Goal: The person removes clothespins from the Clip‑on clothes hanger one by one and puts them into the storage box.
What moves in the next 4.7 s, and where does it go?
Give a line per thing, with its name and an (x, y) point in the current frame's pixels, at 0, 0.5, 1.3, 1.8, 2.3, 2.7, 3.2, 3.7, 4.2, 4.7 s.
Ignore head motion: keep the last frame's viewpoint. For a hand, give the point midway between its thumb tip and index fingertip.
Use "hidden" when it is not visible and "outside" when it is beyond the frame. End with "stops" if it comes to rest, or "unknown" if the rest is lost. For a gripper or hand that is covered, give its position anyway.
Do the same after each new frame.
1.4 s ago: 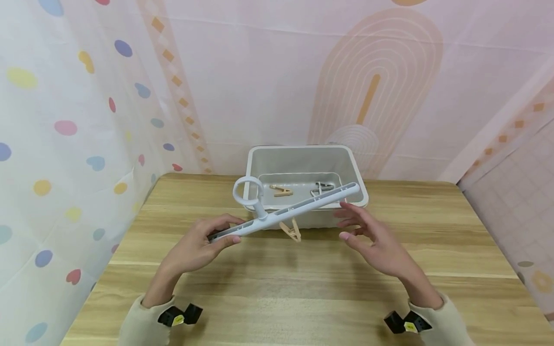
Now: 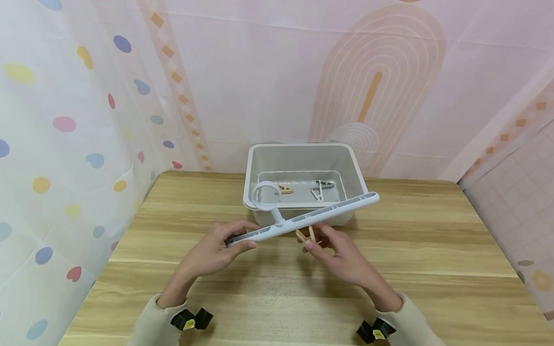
peach clothespin: (307, 235) (307, 236) (316, 232) (319, 232) (323, 232) (321, 231) (329, 235) (338, 234) (346, 219) (351, 200)
right hand: (291, 234) (292, 238) (302, 235) (304, 234) (304, 236) (304, 233) (309, 238) (319, 239) (326, 224) (332, 204)

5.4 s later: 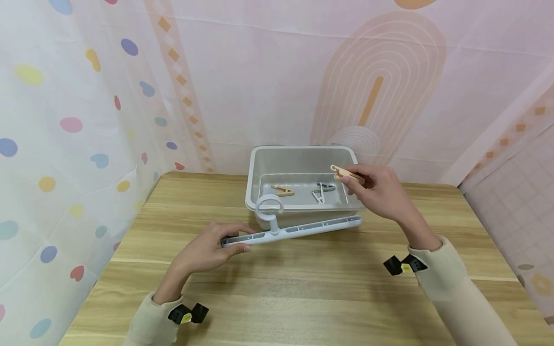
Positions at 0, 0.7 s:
peach clothespin: (344, 173) (332, 156)
right hand: (327, 179) (314, 162)

